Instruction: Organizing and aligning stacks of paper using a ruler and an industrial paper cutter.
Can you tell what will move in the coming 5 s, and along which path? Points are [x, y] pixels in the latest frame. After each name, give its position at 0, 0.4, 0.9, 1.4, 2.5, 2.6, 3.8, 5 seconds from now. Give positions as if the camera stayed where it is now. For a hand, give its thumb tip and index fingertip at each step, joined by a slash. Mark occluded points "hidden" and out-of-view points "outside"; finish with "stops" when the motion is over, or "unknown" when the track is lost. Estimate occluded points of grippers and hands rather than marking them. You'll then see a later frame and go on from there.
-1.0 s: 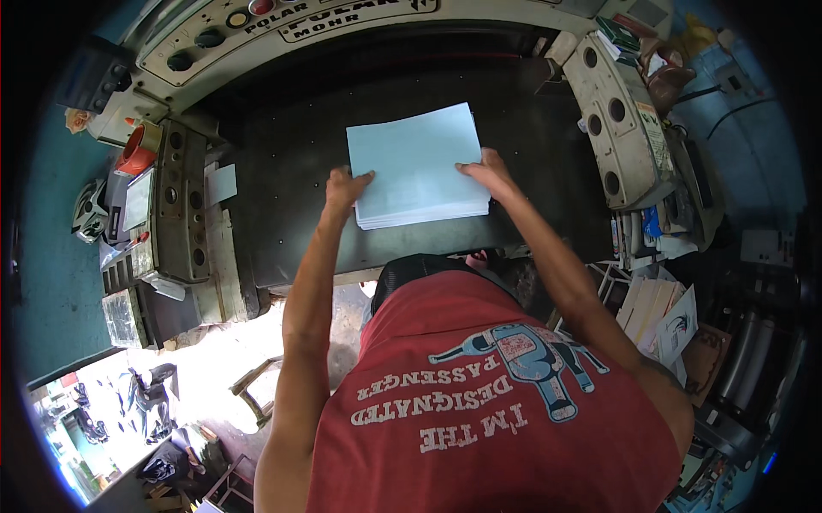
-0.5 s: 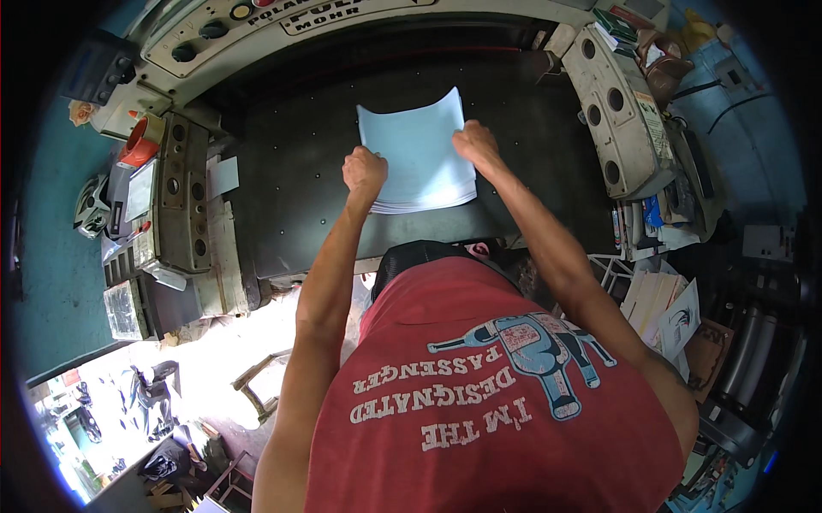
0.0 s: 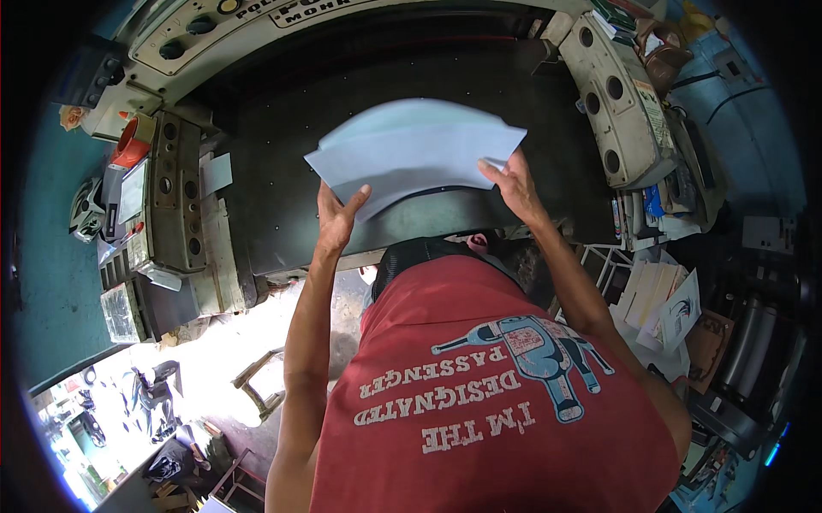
stack of light blue paper: [416, 147] [417, 162] [422, 175] [421, 168] [407, 170] [439, 168] [431, 181] [425, 130]
left hand: [362, 181]/[350, 163] [365, 191]/[343, 167] [379, 196]/[355, 172] [381, 187]/[365, 173] [393, 180]/[384, 182] [408, 185]/[391, 173] [407, 157]/[391, 163] [392, 140]/[361, 119]
right hand: [483, 159]/[488, 131] [474, 162]/[481, 141] [471, 174]/[483, 147] [462, 174]/[468, 152] [434, 163]/[438, 162] [448, 143]/[449, 146] [446, 151]/[455, 146] [462, 126]/[475, 102]

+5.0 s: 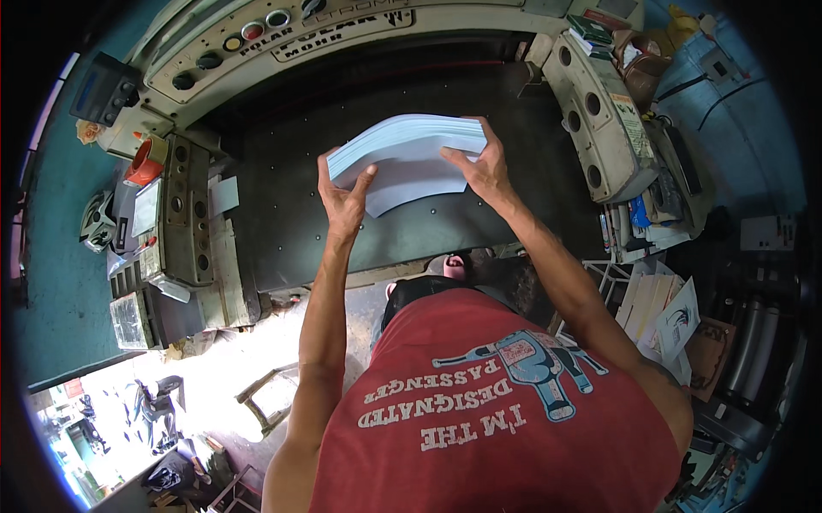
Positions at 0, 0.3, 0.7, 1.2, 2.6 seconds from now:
stack of light blue paper: [408, 156] [410, 165] [412, 165] [434, 186] [417, 173]
left hand: [378, 167]/[350, 148] [388, 181]/[369, 169] [391, 183]/[376, 175] [408, 197]/[387, 185] [383, 184]/[352, 158]
right hand: [441, 151]/[454, 128] [439, 164]/[450, 140] [442, 191]/[454, 171] [444, 171]/[450, 175] [457, 179]/[470, 147]

